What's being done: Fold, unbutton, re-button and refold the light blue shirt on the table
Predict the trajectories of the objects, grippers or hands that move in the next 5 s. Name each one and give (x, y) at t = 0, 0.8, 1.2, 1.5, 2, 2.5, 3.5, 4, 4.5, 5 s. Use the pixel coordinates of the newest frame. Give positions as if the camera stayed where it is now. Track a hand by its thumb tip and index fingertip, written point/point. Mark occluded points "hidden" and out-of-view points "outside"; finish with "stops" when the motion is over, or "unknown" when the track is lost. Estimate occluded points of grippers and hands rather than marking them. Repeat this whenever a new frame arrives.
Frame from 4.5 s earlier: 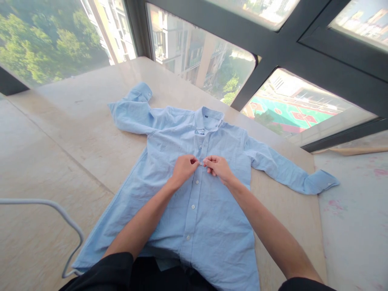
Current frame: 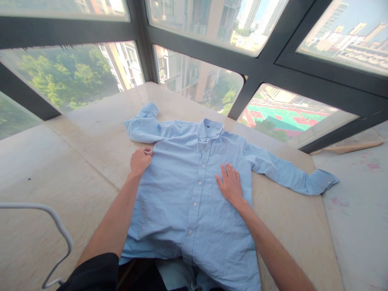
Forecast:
left hand: (151, 154)/(151, 152) (198, 152)/(201, 151) (201, 151)/(203, 153) (201, 152)/(202, 153) (201, 154)/(202, 155) (203, 151)/(202, 155) stops
right hand: (218, 176)/(222, 166) (219, 160)/(215, 155) unknown

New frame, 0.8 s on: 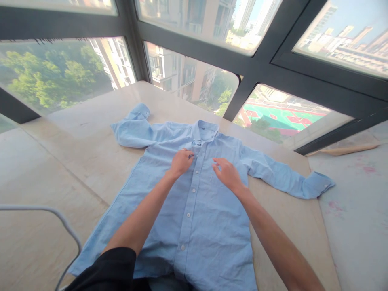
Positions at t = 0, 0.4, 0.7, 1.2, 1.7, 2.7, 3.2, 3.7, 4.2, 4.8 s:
left hand: (192, 157)/(195, 155) (196, 155)/(198, 156) (195, 156)/(197, 157) (196, 158)/(196, 159) (197, 155)/(196, 159) (197, 155)/(197, 158) (197, 155)/(198, 158) (198, 155)/(198, 158) (198, 154)/(198, 158) (202, 161)/(197, 159)

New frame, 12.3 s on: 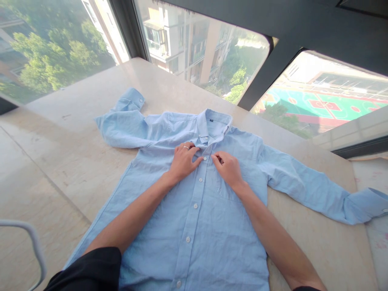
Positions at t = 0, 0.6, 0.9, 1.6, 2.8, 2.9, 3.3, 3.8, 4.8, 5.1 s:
light blue button-up shirt: (195, 205) (196, 203) (196, 201) (199, 203) (199, 198) stops
left hand: (202, 158)/(201, 150) (203, 158)/(201, 147) (200, 158)/(201, 149) (172, 184)/(166, 165) (198, 142)/(212, 138) (201, 140)/(215, 139) (205, 135)/(208, 138) (208, 130)/(211, 122) (207, 152)/(209, 152) (207, 152)/(209, 153)
right hand: (213, 156)/(212, 159) (215, 156)/(216, 147) (216, 158)/(219, 146) (227, 169)/(230, 156) (232, 164)/(231, 149) (233, 158)/(233, 141) (228, 146)/(226, 134) (226, 148)/(225, 132) (217, 151)/(207, 151) (214, 151)/(210, 154)

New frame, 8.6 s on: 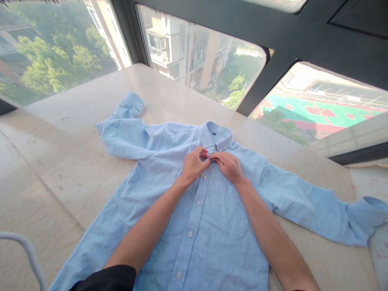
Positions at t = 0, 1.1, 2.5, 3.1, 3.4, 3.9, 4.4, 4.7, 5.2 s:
left hand: (209, 160)/(208, 154) (207, 159)/(207, 153) (208, 157)/(204, 154) (208, 156)/(203, 154) (207, 157)/(205, 157) (206, 156)/(208, 152) (200, 145)/(205, 140) (209, 141)/(222, 136) (211, 136)/(215, 138)
right hand: (215, 158)/(209, 158) (213, 159)/(213, 160) (209, 159)/(210, 162) (210, 159)/(211, 161) (209, 159)/(211, 162) (223, 153)/(222, 149) (228, 150)/(228, 142) (226, 141)/(221, 126) (220, 145)/(215, 139)

